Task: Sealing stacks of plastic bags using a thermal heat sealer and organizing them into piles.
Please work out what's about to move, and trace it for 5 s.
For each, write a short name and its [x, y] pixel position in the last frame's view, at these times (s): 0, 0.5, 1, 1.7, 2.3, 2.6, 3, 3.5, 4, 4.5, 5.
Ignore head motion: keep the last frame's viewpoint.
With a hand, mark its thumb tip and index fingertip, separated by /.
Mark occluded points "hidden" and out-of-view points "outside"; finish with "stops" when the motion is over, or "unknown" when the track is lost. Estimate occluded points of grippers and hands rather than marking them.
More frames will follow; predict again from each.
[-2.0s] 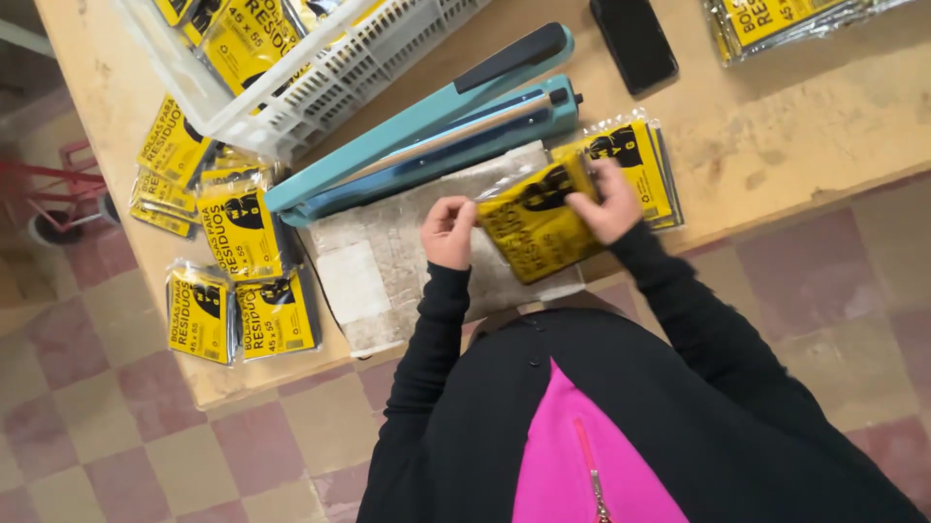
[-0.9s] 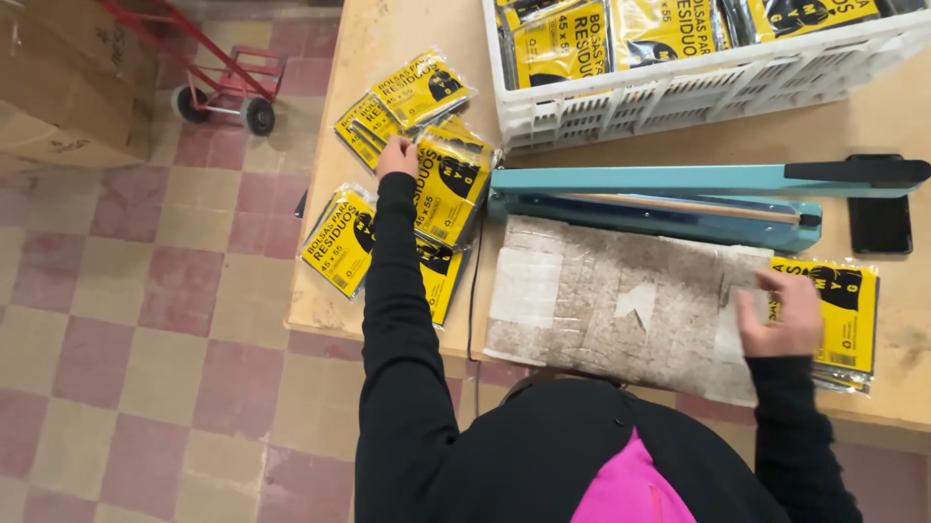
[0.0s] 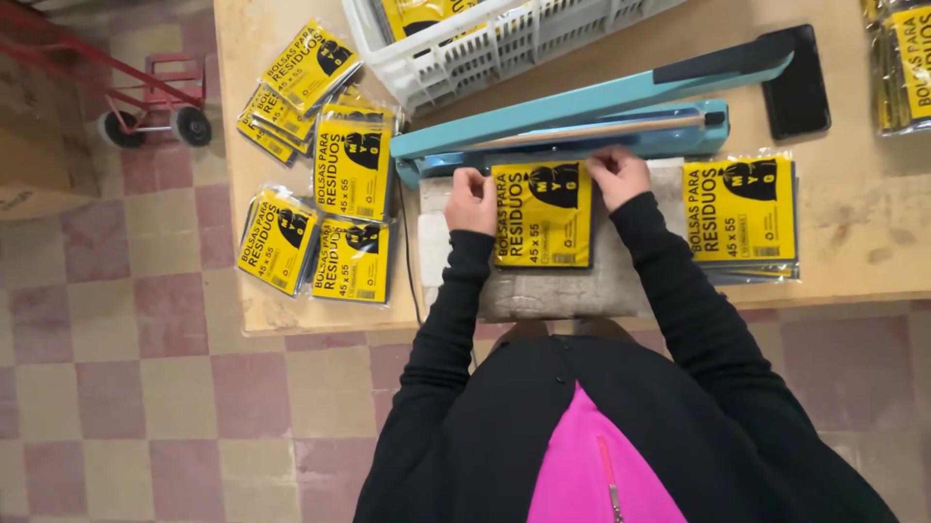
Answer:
teal heat sealer: [575, 123] [575, 123] [573, 130] [568, 142] [562, 140] [561, 146] [569, 140] [574, 128] stops
yellow packet of trash bags: [541, 214] [549, 192] [551, 193] [555, 189] [555, 192] [553, 197] [556, 196] [567, 198] [727, 197] [741, 207] [741, 207]
yellow packet of trash bags: [352, 167] [352, 167] [352, 167] [352, 167] [352, 167] [352, 167] [352, 167] [372, 169] [348, 134] [544, 235] [534, 201]
left hand: [490, 175]/[480, 178] [494, 170]/[483, 171] [495, 169]/[484, 171] [578, 230]/[597, 192] [581, 236]/[608, 204] [573, 236]/[592, 209] [355, 167]/[341, 157] [326, 146]/[322, 146] [312, 145]/[313, 144] [484, 211]/[483, 208] [484, 168]/[471, 176]
right hand: [589, 160]/[590, 158] [594, 135]/[604, 137] [551, 91]/[578, 89] [561, 106]/[584, 103] [563, 108]/[586, 105] [565, 107]/[587, 106] [585, 100]/[592, 100] [606, 194]/[626, 190] [768, 203]/[788, 193] [580, 205]/[575, 194] [577, 144]/[587, 148]

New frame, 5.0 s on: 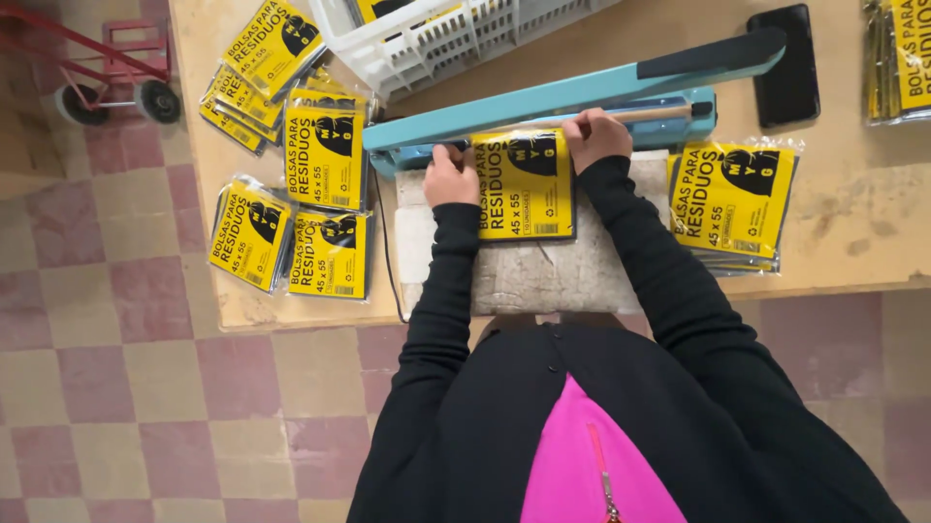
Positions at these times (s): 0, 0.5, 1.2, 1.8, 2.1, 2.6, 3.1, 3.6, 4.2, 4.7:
yellow packet of trash bags: [524, 185] [525, 176] [524, 184] [534, 187] [536, 178] [549, 185] [703, 200] [661, 213] hidden hidden
stack of yellow packets: [730, 209] [730, 209] [730, 209] [730, 209] [730, 209] [730, 209] [730, 209] [680, 220] [730, 219] [832, 181]
left hand: [469, 149]/[456, 158] [467, 147]/[458, 154] [552, 220]/[558, 177] [563, 228]/[573, 181] [512, 197]/[488, 164] [509, 178]/[493, 169] [675, 246]/[661, 229] [636, 283]/[619, 287] [716, 238]/[681, 219] [816, 237]/[747, 155]
right hand: [567, 122]/[578, 126] [505, 78]/[537, 65] [515, 105]/[544, 74] [521, 108]/[546, 79] [524, 102]/[554, 82] [564, 96]/[572, 85] [681, 151]/[692, 150] [659, 196]/[665, 157] [741, 232]/[718, 214] [832, 200]/[843, 153]

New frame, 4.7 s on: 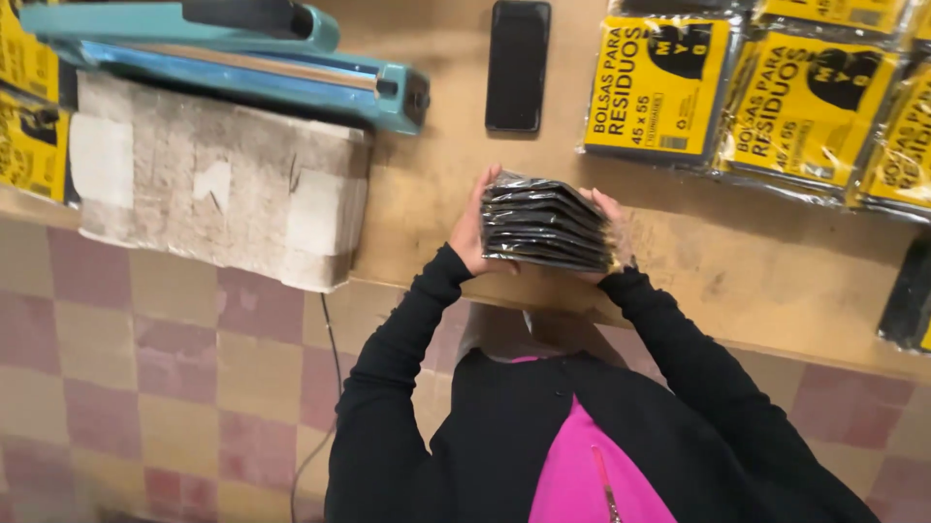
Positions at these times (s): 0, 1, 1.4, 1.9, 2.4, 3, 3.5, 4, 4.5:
stack of yellow packets: [547, 224] [558, 188] [593, 249] [592, 293] [622, 396] [791, 476] [847, 493] [880, 467] [910, 465]
left hand: [513, 276]/[485, 169] [477, 165]/[508, 144] [524, 248]/[534, 181] [524, 268]/[548, 204] [599, 380]/[653, 357] [777, 478]/[850, 465] [826, 481]/[902, 483] [880, 474]/outside [910, 492]/outside
right hand: [556, 245]/[580, 198] [557, 228]/[564, 196] [577, 213]/[593, 178] [585, 311]/[613, 279] [580, 420]/[613, 397] [730, 516]/[751, 478] [823, 451]/[828, 400] [880, 387]/[881, 334] [881, 405]/[884, 329]

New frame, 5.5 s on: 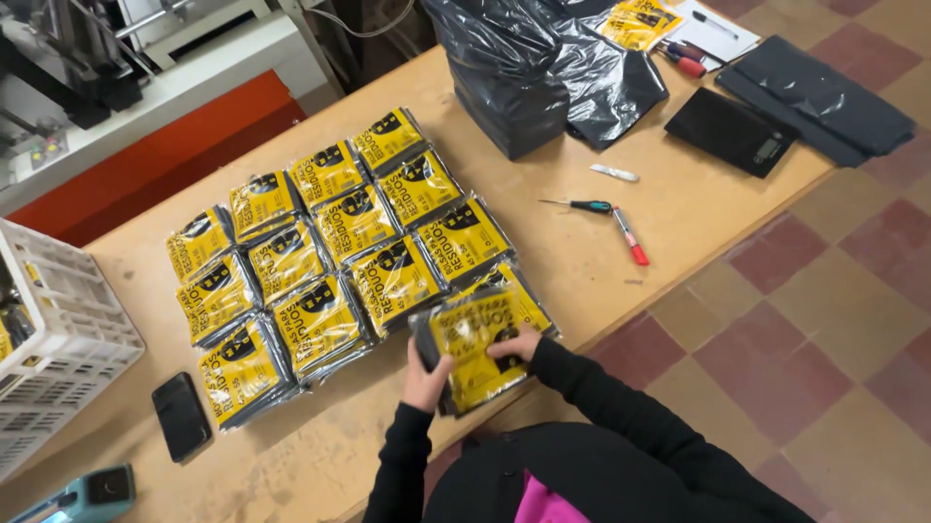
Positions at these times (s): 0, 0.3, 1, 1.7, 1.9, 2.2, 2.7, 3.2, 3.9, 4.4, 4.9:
stack of yellow packets: [477, 346] [458, 353] [458, 323] hidden hidden hidden hidden hidden hidden hidden hidden
left hand: [446, 356]/[420, 329] [444, 373]/[443, 364] [482, 339]/[504, 349] outside outside outside outside outside outside outside outside
right hand: [489, 348]/[482, 336] [477, 355]/[470, 333] [437, 303]/[432, 299] [305, 522]/[301, 502] outside outside outside outside outside outside/[154, 516] [141, 517]/[160, 510]

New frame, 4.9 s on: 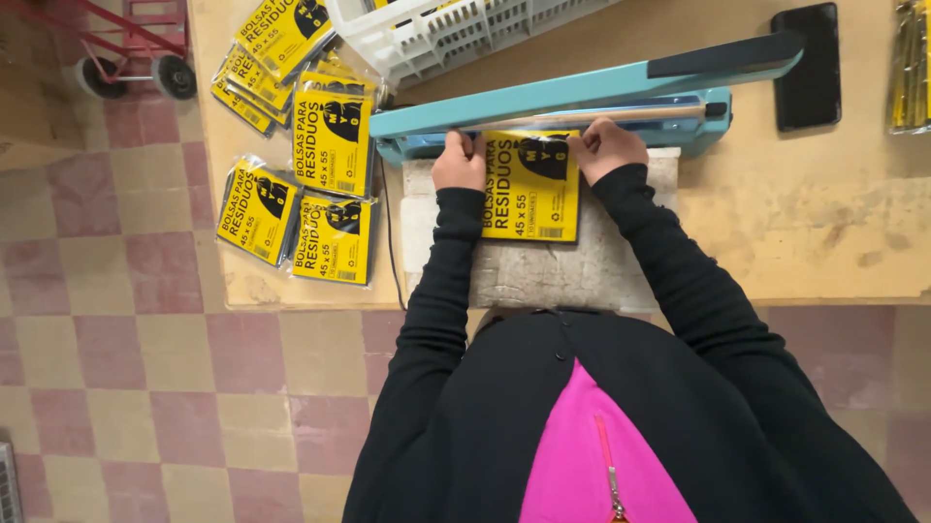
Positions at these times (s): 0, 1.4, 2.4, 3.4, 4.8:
yellow packet of trash bags: [529, 186] [536, 175] [536, 175] [553, 180] [753, 218]
yellow packet of trash bags: [258, 211] [242, 210] [232, 201] [493, 265] [528, 180]
left hand: [482, 139]/[465, 150] [243, 175]/[230, 171] [177, 204]/[177, 205] [434, 266]/[434, 264] [481, 148]/[465, 146]
right hand: [570, 138]/[588, 145] [534, 87]/[573, 81] [523, 83]/[569, 77] [588, 166]/[609, 151] [525, 123]/[546, 121]

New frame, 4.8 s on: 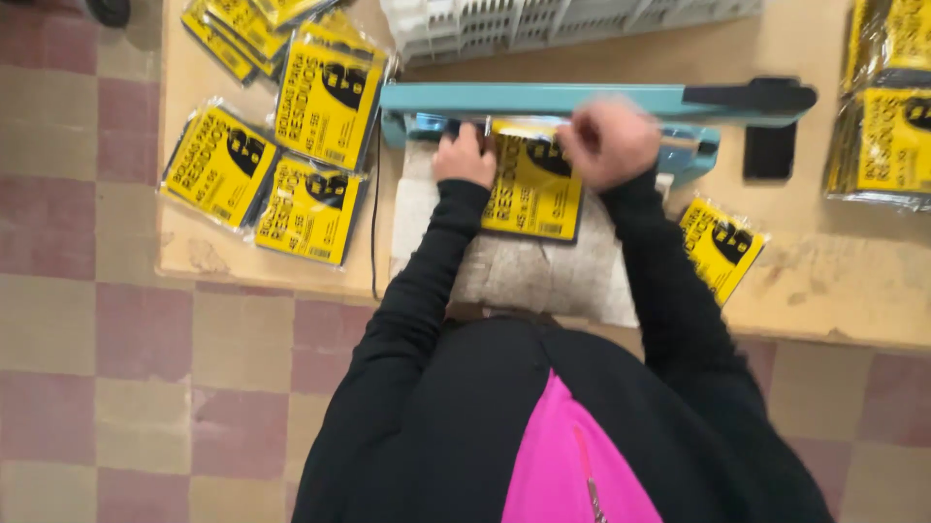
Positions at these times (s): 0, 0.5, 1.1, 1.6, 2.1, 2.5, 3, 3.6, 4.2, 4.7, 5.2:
teal heat sealer: [560, 116] [550, 127] [566, 147] [567, 140] [583, 135] [626, 129] [626, 129] [626, 129] [587, 121] [568, 132] [577, 121]
yellow packet of trash bags: [532, 182] [534, 181] [540, 187] [540, 187] [540, 187] [544, 185] [685, 235] [730, 254] stops
yellow packet of trash bags: [329, 99] [329, 99] [333, 109] [326, 106] [306, 73] [425, 186] [514, 239] [530, 203] [542, 186] stops
left hand: [488, 141]/[474, 135] [484, 137]/[473, 141] [291, 76]/[279, 79] [285, 65]/[279, 65] [258, 76]/[251, 75] [365, 178]/[370, 176] [464, 226]/[463, 221] [492, 169]/[483, 170] [499, 150]/[491, 148] [497, 146]/[487, 148] [304, 73]/[291, 75]
right hand: [560, 121]/[580, 123] [548, 84]/[577, 87] [551, 101]/[582, 106] [546, 99]/[574, 105] [574, 96]/[592, 93] [568, 175]/[598, 168] [721, 229]/[739, 227] [587, 163]/[591, 164] [566, 92]/[592, 96] [562, 98]/[588, 106] [560, 91]/[586, 100]

